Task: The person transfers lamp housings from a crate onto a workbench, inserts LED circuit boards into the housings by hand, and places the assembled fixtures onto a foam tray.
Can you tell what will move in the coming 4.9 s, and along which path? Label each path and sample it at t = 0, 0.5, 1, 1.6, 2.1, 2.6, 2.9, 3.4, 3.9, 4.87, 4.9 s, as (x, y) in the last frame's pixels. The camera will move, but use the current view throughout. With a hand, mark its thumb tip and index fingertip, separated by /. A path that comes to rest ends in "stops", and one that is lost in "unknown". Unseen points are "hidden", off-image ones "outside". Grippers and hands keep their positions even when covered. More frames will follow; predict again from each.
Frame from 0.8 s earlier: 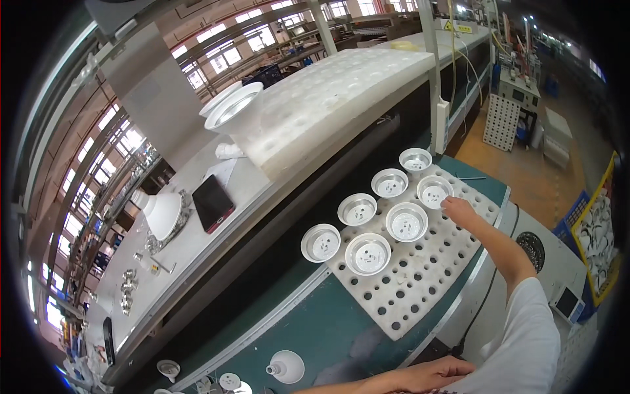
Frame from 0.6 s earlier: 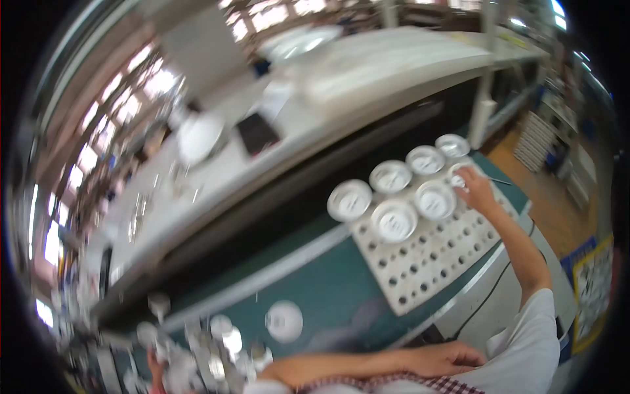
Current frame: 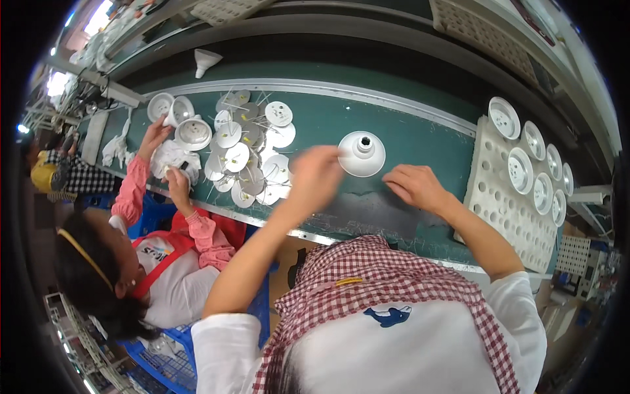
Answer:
white conical lamp housing: (361, 154) (361, 154) (361, 154) (361, 154) (365, 150) (376, 147) (382, 154) (388, 147) (388, 144) (385, 189) (382, 192)
round LED circuit board with wires: hidden (308, 179) (368, 165) (411, 198) (457, 162) (435, 141) (413, 145) (411, 147) (413, 147) (389, 190) (386, 193)
left hand: (349, 173)/(352, 157) (316, 161)/(315, 154) (352, 162)/(363, 161) (371, 193)/(374, 195) (361, 152)/(357, 128) (355, 136)/(369, 139) (367, 146)/(382, 146) (373, 140)/(393, 142) (371, 137)/(392, 138) (358, 163)/(368, 168) (359, 167)/(367, 167)
right hand: (394, 187)/(390, 181) (374, 188)/(372, 184) (367, 192)/(363, 137) (411, 225)/(403, 173) (447, 188)/(460, 136) (436, 171)/(441, 112) (415, 174)/(411, 117) (413, 178)/(408, 132) (417, 176)/(411, 131) (406, 186)/(405, 158) (402, 189)/(401, 162)

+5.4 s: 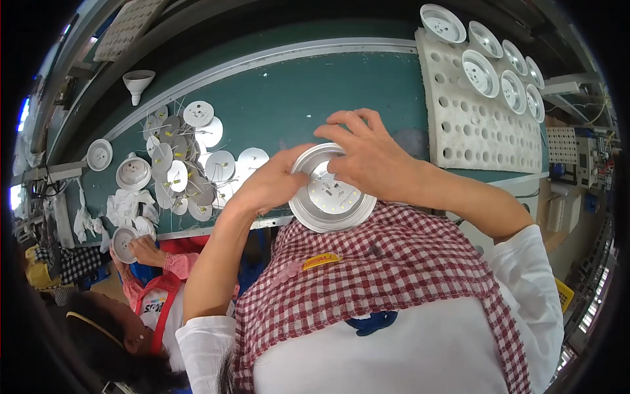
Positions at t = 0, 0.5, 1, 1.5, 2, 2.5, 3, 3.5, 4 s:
white conical lamp housing: (332, 188) (334, 187) (345, 189) (354, 174) (372, 199) (359, 204) (351, 192) (351, 209) (326, 218)
left hand: (311, 182)/(327, 155) (318, 187)/(327, 157) (326, 184)/(334, 154) (281, 123)/(295, 123) (305, 136)/(310, 137) (306, 156)/(307, 157) (299, 147)/(296, 140) (302, 191)/(311, 166) (277, 170)/(280, 168)
right hand: (343, 175)/(342, 170) (345, 172)/(343, 169) (350, 191)/(346, 156) (368, 168)/(355, 143) (381, 187)/(367, 176) (379, 189)/(359, 182) (372, 178)/(353, 172) (367, 192)/(349, 184) (350, 199)/(327, 191)

